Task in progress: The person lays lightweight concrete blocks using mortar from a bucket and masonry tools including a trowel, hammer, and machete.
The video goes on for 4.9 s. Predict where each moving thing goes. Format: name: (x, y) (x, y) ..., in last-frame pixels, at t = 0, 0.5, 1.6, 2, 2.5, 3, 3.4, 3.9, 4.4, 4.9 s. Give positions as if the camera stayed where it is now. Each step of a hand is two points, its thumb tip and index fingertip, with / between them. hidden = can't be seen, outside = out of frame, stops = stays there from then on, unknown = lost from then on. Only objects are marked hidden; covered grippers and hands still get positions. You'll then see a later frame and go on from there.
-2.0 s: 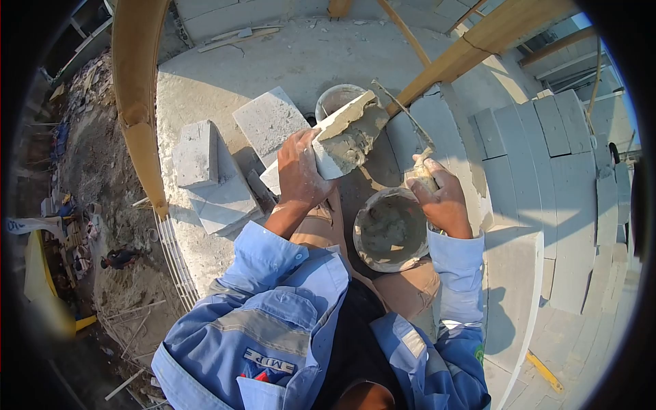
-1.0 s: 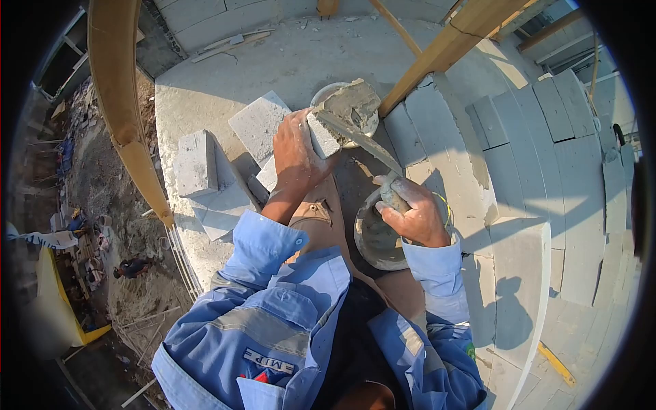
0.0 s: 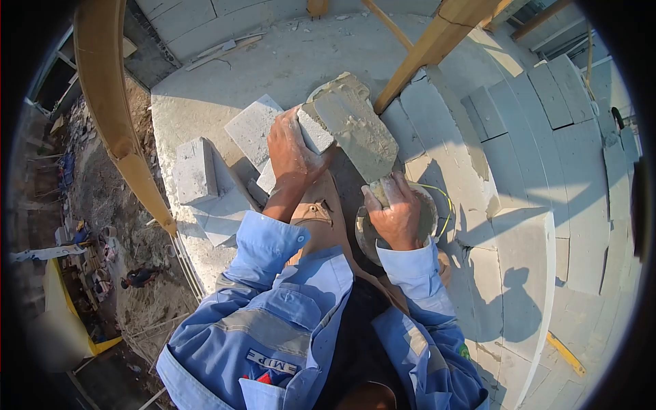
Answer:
cut grey lightweight concrete block: (327, 111) (327, 110) (300, 112) (292, 107) (317, 105) (301, 106) (288, 114) (297, 118) (388, 142) (486, 110)
mortar trowel with wooden handle: (365, 149) (333, 188) (365, 135) (346, 147) (397, 150) (348, 122) (404, 216) (395, 238) stops
left hand: (333, 143)/(302, 106) (315, 145)/(291, 116) (311, 143)/(275, 115) (305, 133)/(269, 107) (323, 134)/(288, 104) (314, 138)/(273, 108) (295, 137)/(257, 112) (301, 133)/(264, 101) (323, 115)/(341, 96) (486, 179)/(460, 134)
right hand: (369, 190)/(379, 182) (352, 220)/(357, 204) (353, 177)/(368, 162) (332, 195)/(344, 177) (396, 212)/(380, 193) (334, 153)/(346, 145) (389, 243)/(396, 239) (384, 208)/(397, 195) (439, 220)/(460, 155) (509, 133)/(525, 102)

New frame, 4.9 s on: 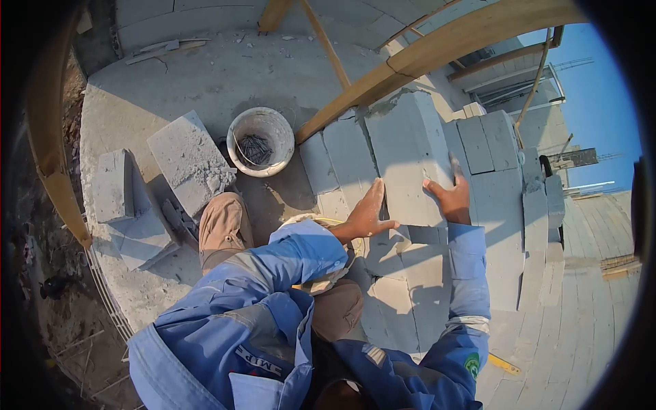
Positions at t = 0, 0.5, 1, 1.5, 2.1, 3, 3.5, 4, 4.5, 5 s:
cut grey lightweight concrete block: (408, 157) (403, 144) stops
left hand: (398, 221)/(377, 177) (399, 220)/(387, 181) (398, 211)/(386, 179) (388, 214)/(376, 180) (222, 237)/(202, 214) (207, 241)/(193, 231) (203, 222)/(190, 209) (299, 199)/(290, 185) (280, 198)/(271, 186) (347, 175)/(338, 151)
right hand: (428, 184)/(449, 155) (425, 162)/(439, 134) (422, 164)/(436, 137) (446, 162)/(455, 152) (391, 204)/(419, 202) (380, 192)/(393, 194) (346, 292)/(357, 289) (428, 404)/(436, 405) unknown

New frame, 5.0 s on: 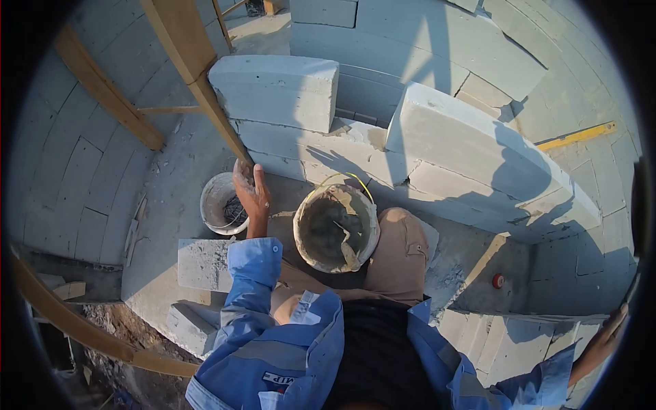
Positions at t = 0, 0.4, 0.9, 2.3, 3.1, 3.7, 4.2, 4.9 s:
cut grey lightweight concrete block: (275, 90) (277, 95) (272, 114) (282, 102) (269, 123) stops
claw hammer: (539, 324) (399, 218) (385, 191) (273, 87) (364, 159) (351, 147) (350, 142) (356, 144)
left hand: (257, 165)/(239, 161) (257, 51)/(225, 49) (260, 54)/(244, 44) (250, 49)/(236, 39) (258, 54)/(252, 54) stops

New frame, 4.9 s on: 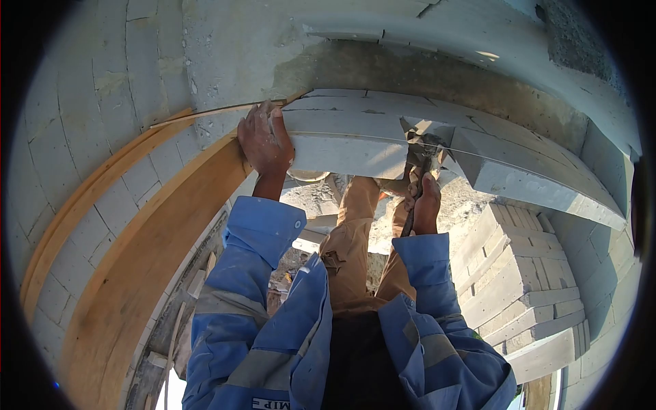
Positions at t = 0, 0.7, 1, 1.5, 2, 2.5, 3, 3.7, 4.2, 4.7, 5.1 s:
cut grey lightweight concrete block: (336, 152) (335, 152) (333, 151) (319, 149) (323, 146) (325, 148) stops
claw hammer: (422, 172) (416, 168) (417, 163) (430, 175) (422, 166) (420, 167) (422, 167) (420, 164) (427, 168) (419, 166) (423, 199)
left hand: (279, 112)/(269, 102) (276, 113)/(270, 102) (278, 115)/(269, 101) (348, 133)/(328, 108) (349, 129)/(330, 108) (350, 132)/(330, 110) (349, 132)/(331, 111) (350, 132)/(329, 108) (349, 132)/(330, 108) (348, 130)/(329, 107) (341, 128)/(326, 106)
right hand: (426, 175)/(416, 172) (422, 162)/(407, 165) (424, 162)/(410, 166) (418, 177)/(421, 187) (410, 171)/(409, 172) (410, 171)/(410, 170) (411, 176)/(412, 175) (409, 172)/(409, 168) (416, 170)/(416, 168) (407, 171)/(407, 168) (409, 211)/(411, 212)

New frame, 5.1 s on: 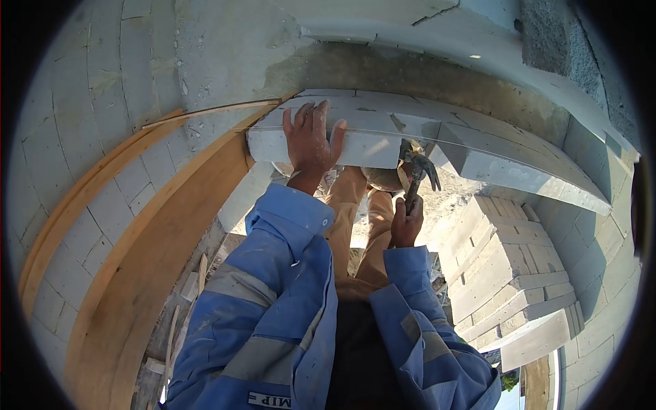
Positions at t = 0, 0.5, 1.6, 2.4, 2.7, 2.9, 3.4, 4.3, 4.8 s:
claw hammer: (414, 188) (382, 209) (396, 219) (410, 158) (413, 157) (410, 153) stops
left hand: (340, 123)/(326, 103) (279, 112)/(267, 99) (282, 108)/(267, 97) (282, 108)/(269, 99) (278, 109)/(266, 100) stops
right hand: (401, 199)/(403, 200) (373, 224)/(378, 212) (393, 220)/(387, 216) (414, 151)/(400, 161) (417, 148)/(404, 157) (412, 146)/(399, 156) stops

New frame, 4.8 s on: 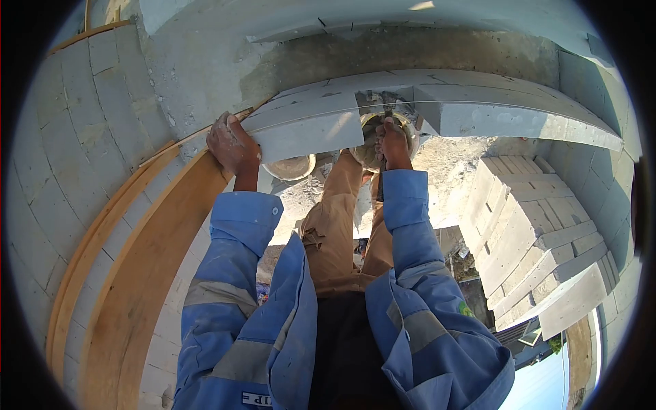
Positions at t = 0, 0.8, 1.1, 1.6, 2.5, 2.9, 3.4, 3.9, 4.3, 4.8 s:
cut grey lightweight concrete block: (299, 131) (295, 132) (291, 131) (291, 134) (290, 131) (279, 121) (277, 115) (277, 119) (273, 120) (273, 114)
claw hammer: (387, 127) (390, 139) (396, 148) (383, 127) (441, 205) (467, 209) (486, 195) (478, 191) (467, 162) (473, 168)
left hand: (234, 118)/(229, 114) (246, 118)/(231, 110) (292, 101)/(269, 91) (287, 103)/(271, 97) (287, 100)/(271, 95) (312, 153)/(285, 165) (326, 136)/(319, 130) stops
right hand: (386, 118)/(373, 132) (392, 129)/(381, 143) (400, 128)/(388, 141) (381, 120)/(374, 136) (432, 203)/(436, 214) (460, 210)/(462, 219) (478, 198)/(484, 205) (477, 200)/(484, 198) (468, 170)/(473, 169) (471, 175)/(475, 176)

